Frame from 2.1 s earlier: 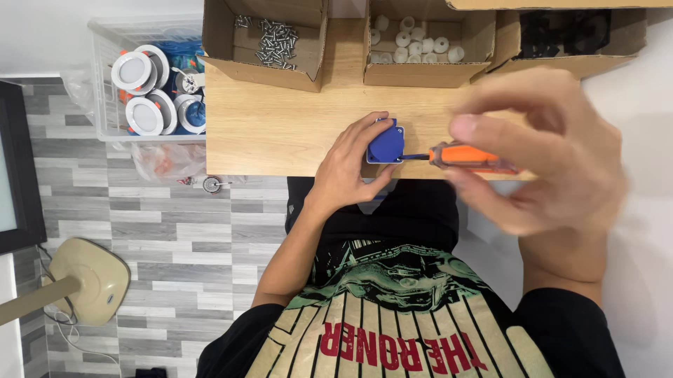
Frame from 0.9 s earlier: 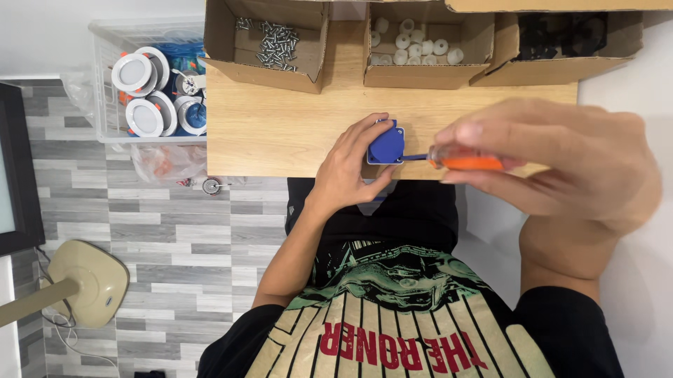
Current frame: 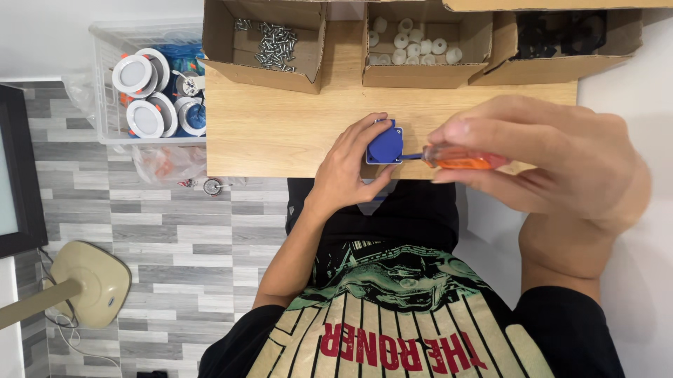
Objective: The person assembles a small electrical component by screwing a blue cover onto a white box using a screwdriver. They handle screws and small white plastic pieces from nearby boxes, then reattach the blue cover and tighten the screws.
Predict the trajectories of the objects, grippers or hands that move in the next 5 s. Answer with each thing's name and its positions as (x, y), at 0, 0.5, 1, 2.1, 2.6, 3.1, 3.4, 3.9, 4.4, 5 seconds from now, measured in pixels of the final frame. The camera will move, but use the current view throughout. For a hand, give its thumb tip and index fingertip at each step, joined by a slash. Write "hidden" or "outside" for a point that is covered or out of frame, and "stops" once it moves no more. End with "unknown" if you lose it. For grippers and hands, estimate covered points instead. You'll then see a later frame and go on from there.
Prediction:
orange-handled screwdriver: (450, 158) (451, 161) (452, 132) (330, 34) (323, 29) (380, 49) (462, 113) (468, 170) (466, 181) (484, 207)
white box with blue cover: (385, 145) (385, 145) (383, 151) (385, 150) (384, 149) (384, 156) (380, 161) stops
small metal screw: hidden hidden hidden hidden hidden (284, 45) (310, 92) (329, 164) (337, 174) (370, 227)
left hand: (394, 166)/(389, 123) (394, 167)/(389, 124) (400, 169)/(376, 129) (400, 166)/(382, 132) (399, 165)/(382, 130) (406, 179)/(379, 130) (345, 160)/(328, 126) (334, 169)/(333, 155) (339, 176)/(336, 168) (371, 191)/(385, 177)
right hand: (450, 172)/(453, 133) (485, 166)/(446, 140) (416, 145)/(477, 88) (348, 47)/(380, 18) (334, 41)/(357, 16) (398, 53)/(447, 36) (506, 121)/(586, 118) (517, 183)/(576, 167) (513, 199)/(572, 182) (530, 208)/(587, 175)

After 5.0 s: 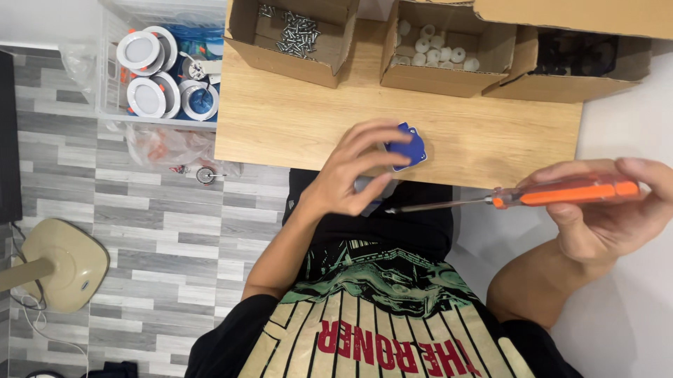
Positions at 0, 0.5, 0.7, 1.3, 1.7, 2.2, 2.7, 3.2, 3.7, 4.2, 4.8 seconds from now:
orange-handled screwdriver: (510, 197) (552, 167) (544, 155) (520, 136) (522, 130) (526, 133) (517, 145) (513, 131) (523, 136) (528, 141) (512, 138)
small metal screw: (390, 211) (428, 169) (429, 162) (442, 153) (445, 153) (451, 153) (462, 154) (454, 153) (464, 152) (475, 152) (460, 154)
left hand: (391, 177)/(407, 164) (414, 171)/(416, 137) (419, 171)/(411, 136) (407, 182)/(409, 142) (407, 182)/(411, 145) stops
right hand: (557, 201)/(622, 169) (603, 173)/(588, 148) (589, 160)/outside (527, 153)/(592, 85) (486, 151)/(563, 78) (497, 148)/(569, 78) (529, 156)/(538, 112) (462, 132)/(536, 85) (498, 145)/(550, 90) (534, 148)/(552, 97) (455, 124)/(513, 100)

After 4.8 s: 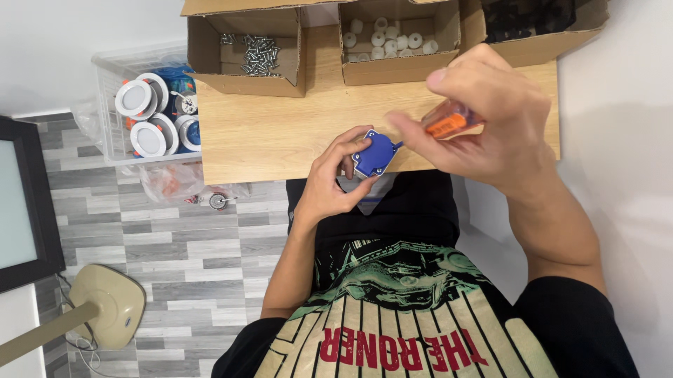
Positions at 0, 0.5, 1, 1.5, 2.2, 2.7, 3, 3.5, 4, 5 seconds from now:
orange-handled screwdriver: (440, 123) (444, 118) (437, 121) (443, 120) (465, 126) (535, 105) (486, 102) (440, 114) (443, 113) (430, 80)
white box with blue cover: (373, 155) (375, 154) (374, 156) (375, 154) (375, 160) (379, 162) (383, 157) (375, 155) (392, 131) outside
left hand: (376, 179)/(370, 147) (377, 177)/(370, 146) (376, 177)/(368, 146) (379, 178)/(370, 146) (376, 182)/(370, 150) (399, 182)/(382, 145) (402, 165)/(397, 156) (389, 173)/(378, 122) (395, 160)/(384, 107) outside
right hand: (387, 119)/(428, 87) (421, 137)/(430, 80) (380, 146)/(426, 81) (415, 132)/(419, 92) (415, 109)/(447, 59) (555, 76)/(605, 65) (507, 85)/(542, 82) (453, 122)/(478, 109) (447, 122)/(464, 110) outside

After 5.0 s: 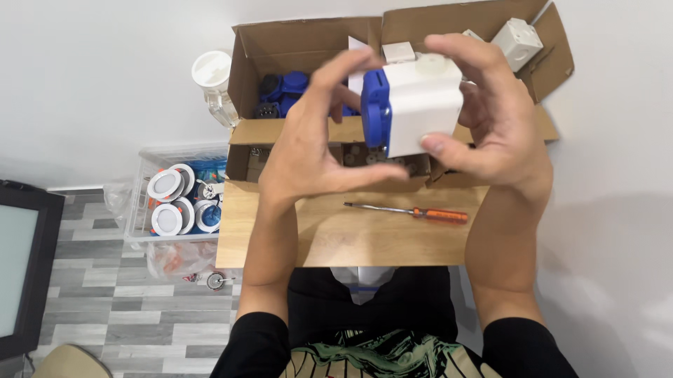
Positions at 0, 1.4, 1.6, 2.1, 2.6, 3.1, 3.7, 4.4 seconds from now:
white box with blue cover: (413, 106) (382, 114) (390, 116) (382, 123) (385, 121) (371, 120) (377, 116) (378, 121)
left hand: (404, 177)/(364, 56) (375, 150)/(368, 89) (367, 140)/(381, 110) (381, 162)/(363, 79) (360, 137)/(374, 106) (376, 167)/(360, 81) (373, 161)/(355, 75) (380, 175)/(356, 93)
right hand: (421, 135)/(433, 44) (404, 184)/(425, 69) (426, 144)/(408, 65) (397, 156)/(417, 114) (404, 148)/(405, 84) (388, 170)/(411, 105) (384, 140)/(411, 80) (413, 162)/(389, 81)

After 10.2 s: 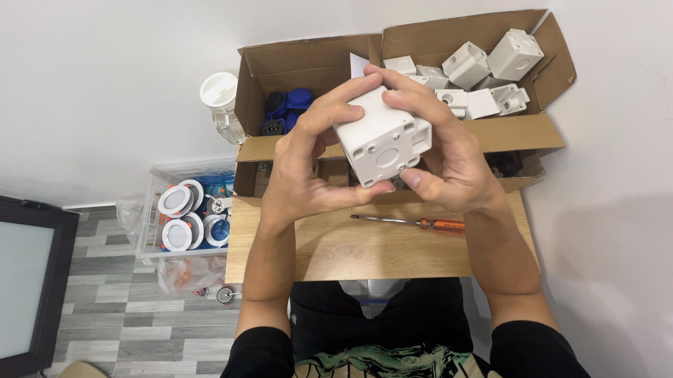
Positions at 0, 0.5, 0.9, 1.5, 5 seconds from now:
left hand: (393, 186)/(360, 115) (392, 186)/(361, 116) (393, 186)/(362, 115) (393, 189)/(361, 116) (303, 104)/(304, 83)

